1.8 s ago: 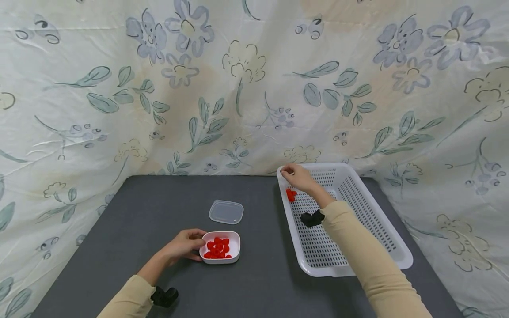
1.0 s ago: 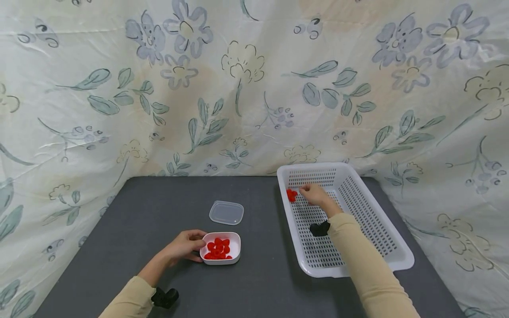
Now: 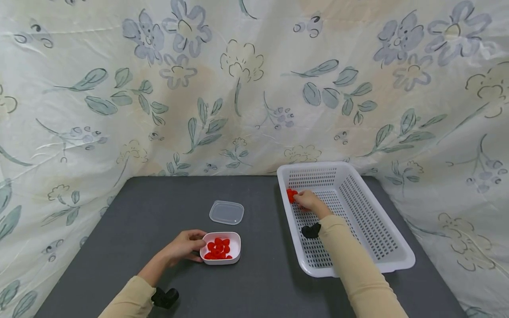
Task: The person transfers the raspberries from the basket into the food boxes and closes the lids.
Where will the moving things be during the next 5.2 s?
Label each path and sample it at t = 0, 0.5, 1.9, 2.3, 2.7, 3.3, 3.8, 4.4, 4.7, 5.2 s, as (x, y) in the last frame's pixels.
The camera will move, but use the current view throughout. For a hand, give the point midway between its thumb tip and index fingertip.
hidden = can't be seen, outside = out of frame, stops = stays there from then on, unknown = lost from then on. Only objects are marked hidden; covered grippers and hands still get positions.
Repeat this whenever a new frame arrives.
red raspberry: (291, 200) (292, 202) (293, 190) (280, 188) (261, 196) (236, 223) (228, 236) (231, 246) (233, 251) (233, 251)
right hand: (298, 200) (295, 201) (292, 185) (279, 185) (260, 194) (234, 221) (225, 236) (224, 243) (225, 231) (241, 193)

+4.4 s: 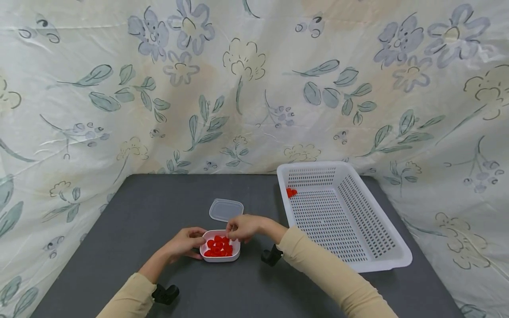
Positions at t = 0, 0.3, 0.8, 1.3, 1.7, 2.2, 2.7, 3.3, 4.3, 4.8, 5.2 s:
red raspberry: (290, 194) (290, 194) (290, 194) (290, 194) (290, 194) (290, 194) (290, 194) (290, 194) (291, 194) (294, 191) (297, 184)
right hand: (229, 238) (228, 227) (244, 189) (274, 169) (289, 174) (295, 184) (299, 193) (297, 195) (292, 192) (296, 189) (298, 182)

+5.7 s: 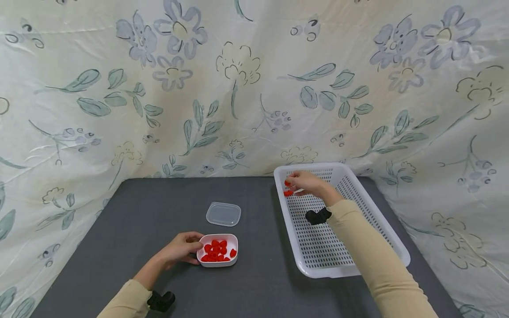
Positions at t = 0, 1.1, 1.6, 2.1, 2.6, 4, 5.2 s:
red raspberry: (287, 184) (244, 205) (229, 224) (224, 238) (225, 244) (226, 254) (226, 254)
right hand: (288, 182) (243, 203) (228, 223) (222, 238) (224, 244) (263, 175) (297, 187)

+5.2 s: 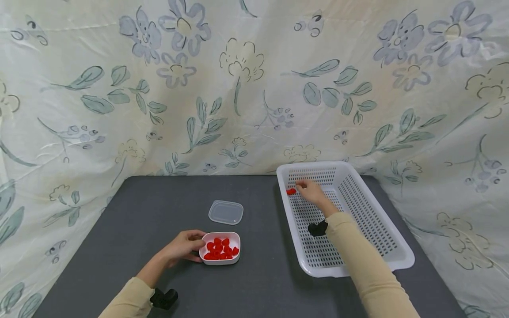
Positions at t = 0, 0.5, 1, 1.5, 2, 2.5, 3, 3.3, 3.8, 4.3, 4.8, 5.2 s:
red raspberry: (293, 191) (293, 191) (293, 191) (293, 195) (291, 198) (291, 198) (291, 199) (291, 198) (292, 188) (283, 189) (266, 194) (248, 209)
right hand: (299, 185) (297, 188) (298, 190) (298, 193) (297, 199) (293, 197) (290, 195) (290, 193) (293, 186) (283, 186) (266, 192) (246, 207)

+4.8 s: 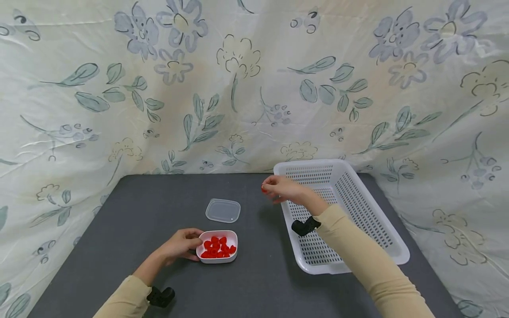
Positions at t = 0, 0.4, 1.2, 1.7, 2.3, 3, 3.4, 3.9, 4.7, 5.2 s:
red raspberry: (264, 190) (246, 205) (222, 231) (220, 241) (219, 247) stops
right hand: (264, 188) (244, 203) (220, 232) (221, 241) (223, 221) (253, 173) (278, 166) (293, 177) (293, 188) (289, 189)

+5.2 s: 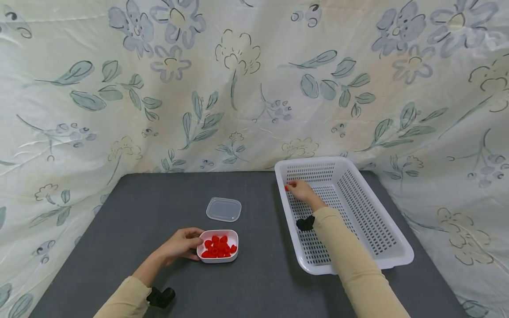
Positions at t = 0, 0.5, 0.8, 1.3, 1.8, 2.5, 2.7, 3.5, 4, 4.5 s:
red raspberry: (287, 188) (287, 189) (287, 189) (289, 185) (290, 186) (282, 180) (275, 184) (239, 207) (226, 226) (224, 239)
right hand: (291, 184) (290, 185) (290, 187) (289, 184) (290, 183) (281, 176) (273, 179) (239, 205) (228, 225) (227, 235)

